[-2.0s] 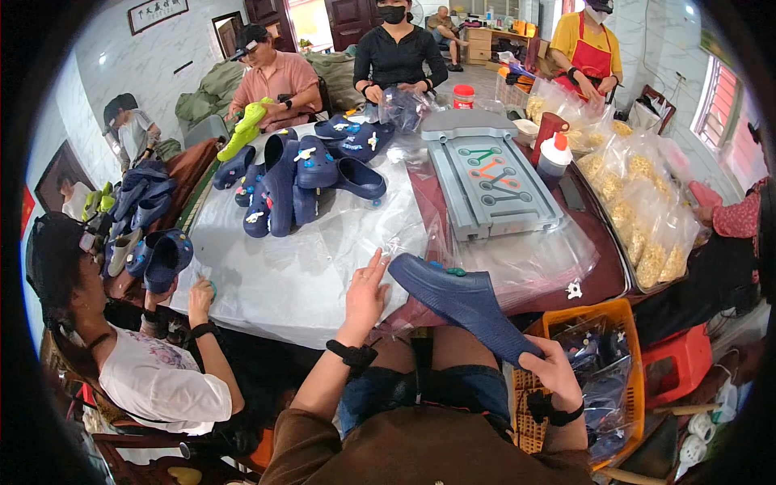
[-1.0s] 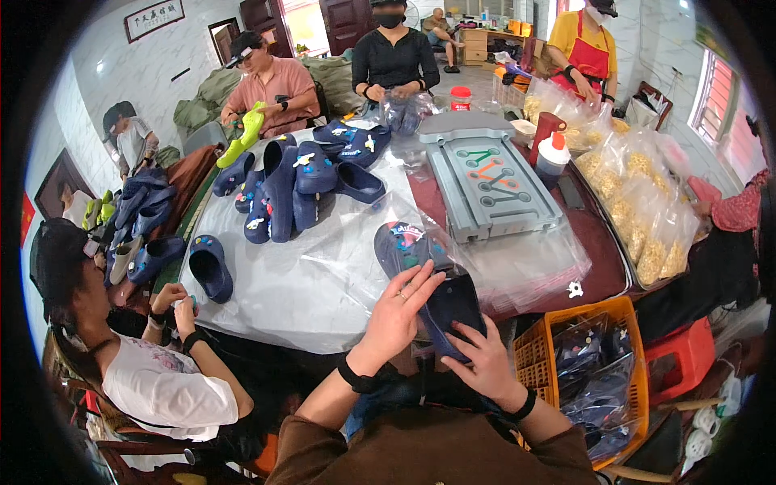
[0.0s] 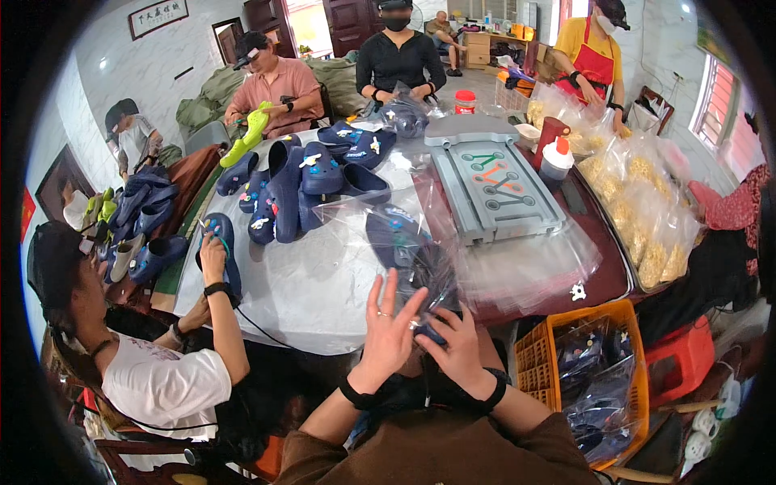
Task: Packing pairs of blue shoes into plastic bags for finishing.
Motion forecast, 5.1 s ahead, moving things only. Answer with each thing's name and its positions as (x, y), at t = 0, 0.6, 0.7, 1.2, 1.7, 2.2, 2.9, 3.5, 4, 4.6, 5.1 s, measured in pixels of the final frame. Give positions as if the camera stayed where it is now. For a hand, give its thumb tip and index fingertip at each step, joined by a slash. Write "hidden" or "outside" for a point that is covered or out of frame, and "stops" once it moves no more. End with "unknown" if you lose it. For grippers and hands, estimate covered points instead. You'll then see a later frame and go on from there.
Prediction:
navy clog with charms: (410, 261) (415, 251) (422, 246) (427, 239) (434, 252) (436, 237) (434, 235) (443, 233) (425, 225) stops
navy clog with charms: (219, 252) (219, 252) (219, 252) (219, 252) (219, 252) (219, 252) (320, 252) (406, 243) (425, 252) (472, 318) (470, 314)
clear plastic bag: (394, 252) (392, 245) (397, 241) (413, 243) (422, 257) (418, 245) (420, 241) (436, 222) (381, 221) (413, 225) (412, 223)
left hand: (406, 318)/(418, 290) (397, 311)/(403, 283) (396, 311)/(403, 283) (391, 318)/(393, 296) (395, 319)/(398, 296) (373, 305)/(349, 273) (314, 309)/(312, 294) (405, 274)/(408, 259) (449, 307)/(448, 296) (400, 276)/(397, 263) (395, 269)/(393, 263)
right hand: (421, 338)/(428, 317) (428, 328)/(433, 309) (432, 325)/(439, 305) (449, 315)/(456, 297) (464, 301)/(463, 290) (457, 290)/(456, 282) (460, 284)/(463, 285) (460, 291)/(472, 274) (461, 306)/(458, 289) (542, 345)/(521, 330) (522, 361)/(518, 320)

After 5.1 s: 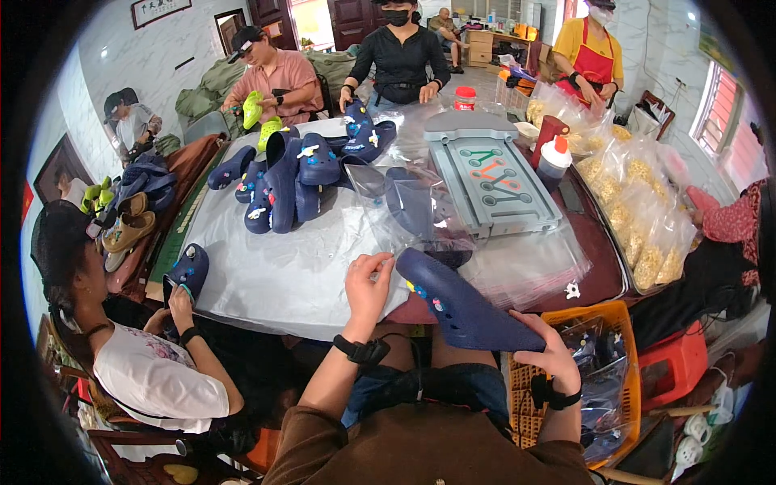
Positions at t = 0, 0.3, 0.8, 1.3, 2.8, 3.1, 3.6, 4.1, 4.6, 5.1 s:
navy clog with charms: (424, 216) (424, 216) (424, 216) (424, 216) (403, 242) (413, 242) (406, 242) stops
navy clog with charms: (464, 306) (462, 300) (436, 278) (400, 245) (373, 253) (376, 253) (372, 247) stops
clear plastic bag: (409, 216) (407, 213) (399, 213) (397, 228) (392, 254) (396, 251) (390, 246) stops
left hand: (391, 261)/(389, 255) (395, 262)/(392, 256) (388, 276)/(388, 264) (383, 285)/(378, 275) (395, 314)/(343, 284) (412, 320)/(348, 269) (400, 309)/(361, 268) (399, 306)/(377, 284) (400, 307)/(346, 256) (409, 301)/(370, 261)
right hand: (515, 358)/(512, 317) (494, 353)/(505, 309) (469, 305)/(463, 295) (423, 281)/(435, 275) (419, 318)/(430, 296) (438, 305)/(450, 250) (419, 312)/(419, 287) (419, 308)/(434, 297) (422, 303)/(433, 254) (419, 307)/(425, 275)

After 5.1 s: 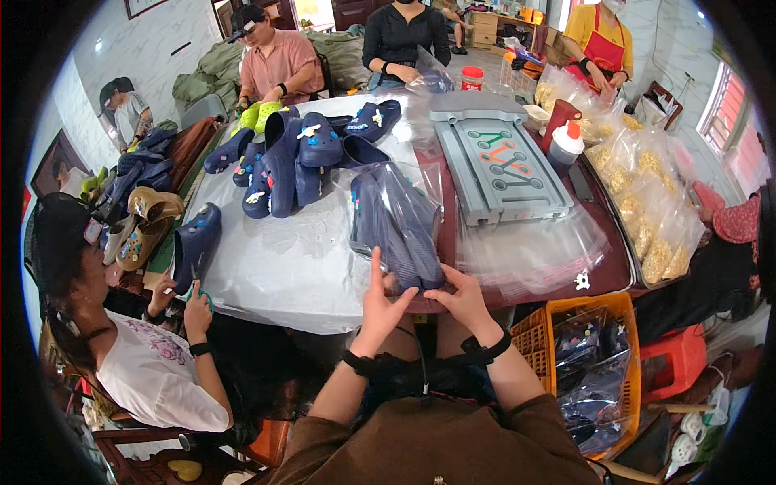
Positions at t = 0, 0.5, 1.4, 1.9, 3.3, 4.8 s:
navy clog with charms: (415, 226) (425, 233) (664, 344) (606, 337) (585, 323) hidden
navy clog with charms: (381, 230) (393, 238) (650, 362) (584, 337) (569, 331) hidden
clear plastic bag: (396, 227) (408, 235) (656, 352) (596, 337) (579, 326) hidden
left hand: (415, 290)/(375, 247) (439, 312)/(404, 264) (429, 346)/(440, 330) (422, 345)/(432, 330) (409, 338)/(414, 326) (424, 337)/(429, 327)
right hand: (425, 296)/(432, 263) (423, 307)/(454, 256) (674, 371)/(691, 346) (585, 347)/(592, 331) (528, 346)/(546, 327) (587, 327)/(593, 322)

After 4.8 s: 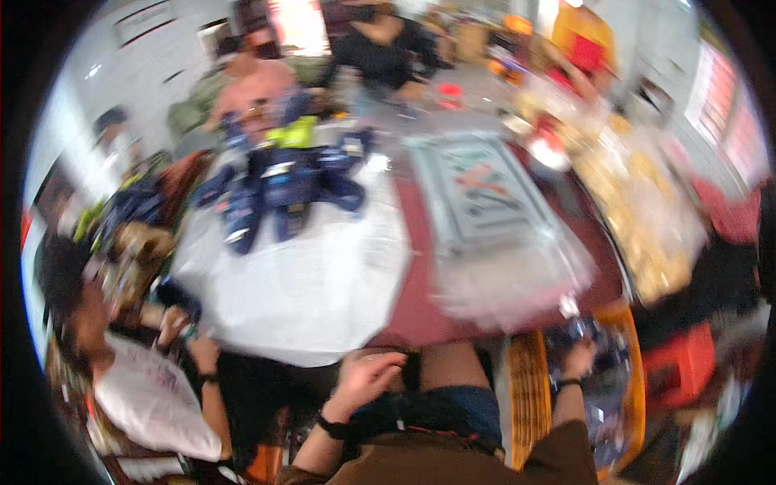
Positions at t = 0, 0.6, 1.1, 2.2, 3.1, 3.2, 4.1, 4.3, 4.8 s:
navy clog with panda charm: (177, 299) (177, 299) (177, 299) (177, 299) (177, 299) (177, 299) (177, 299) (262, 294) (272, 285)
clear plastic bag: hidden (495, 263) (501, 270) (370, 317) (335, 286) (336, 279) (344, 275) stops
left hand: (396, 368)/(400, 357) (350, 343)/(337, 318) (363, 345)/(352, 326) (347, 334)/(362, 315) (313, 314)/(296, 298) (313, 304)/(289, 287) (292, 319)/(257, 295) (268, 326)/(251, 315) (292, 315)/(276, 303)
right hand: (578, 336)/(584, 330) (513, 265)/(514, 253) (523, 258)/(527, 253) (348, 370)/(337, 358) (377, 336)/(384, 299) (373, 328)/(382, 290) (381, 316)/(389, 277) (377, 313)/(387, 276) (381, 304)/(391, 267)

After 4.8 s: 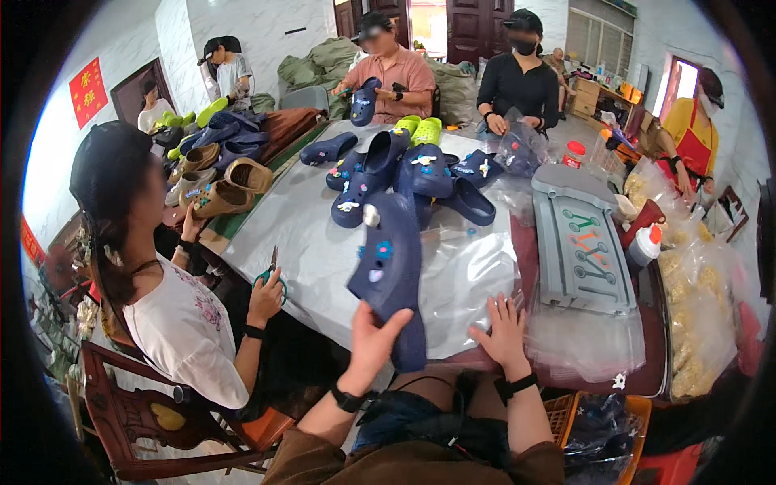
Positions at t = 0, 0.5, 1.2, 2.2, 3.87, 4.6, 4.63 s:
navy clog with panda charm: (390, 273) (477, 302) (517, 303) (515, 368) (528, 369) stops
clear plastic bag: (467, 281) (467, 281) (458, 314) (464, 317) (477, 301) (482, 306) (481, 306)
left hand: (408, 311)/(393, 293) (483, 326)/(479, 309) (461, 364)/(463, 330) (476, 350)/(483, 332) (464, 316)/(468, 315) (476, 321)/(480, 305) (477, 322)/(483, 305)
right hand: (471, 329)/(492, 299) (475, 350)/(499, 316) (537, 343)/(537, 326) (565, 418)/(566, 383) (563, 405)/(570, 383) (559, 417)/(567, 391) (557, 421)/(562, 396)

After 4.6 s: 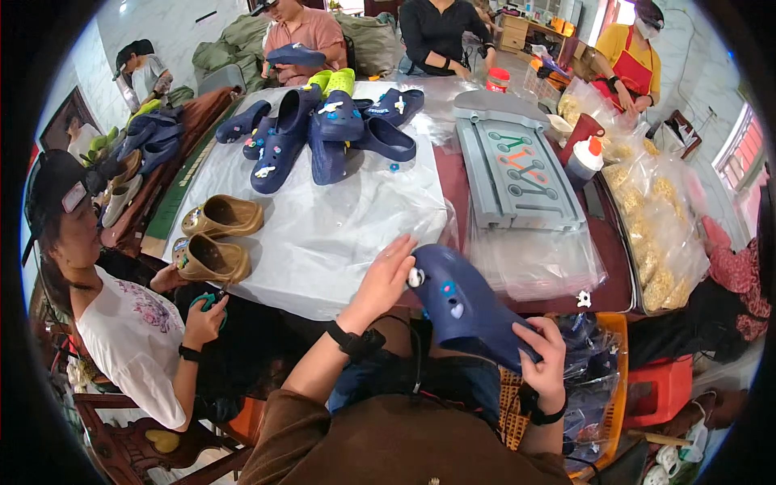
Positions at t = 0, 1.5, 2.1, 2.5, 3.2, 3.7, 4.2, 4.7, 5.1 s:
navy clog with panda charm: (470, 306) (447, 253) (418, 252) (397, 243) (390, 243) (381, 236) (378, 237) (377, 237) (371, 234)
clear plastic bag: (412, 242) (418, 208) (414, 216) (392, 220) (388, 222) (398, 240) (389, 237) stops
left hand: (411, 260)/(415, 241) (450, 307)/(463, 273) (379, 282)/(378, 238) (391, 299)/(357, 259) (428, 311)/(389, 274) (415, 301)/(385, 269) (360, 296)/(316, 272) (393, 310)/(365, 271) (392, 301)/(358, 269)
right hand: (523, 352)/(520, 324) (482, 304)/(494, 280) (434, 312)/(448, 274) (406, 302)/(423, 270) (458, 261)/(458, 245) (454, 297)/(457, 286) (431, 315)/(430, 302) (409, 301)/(417, 276) (448, 283)/(446, 273)

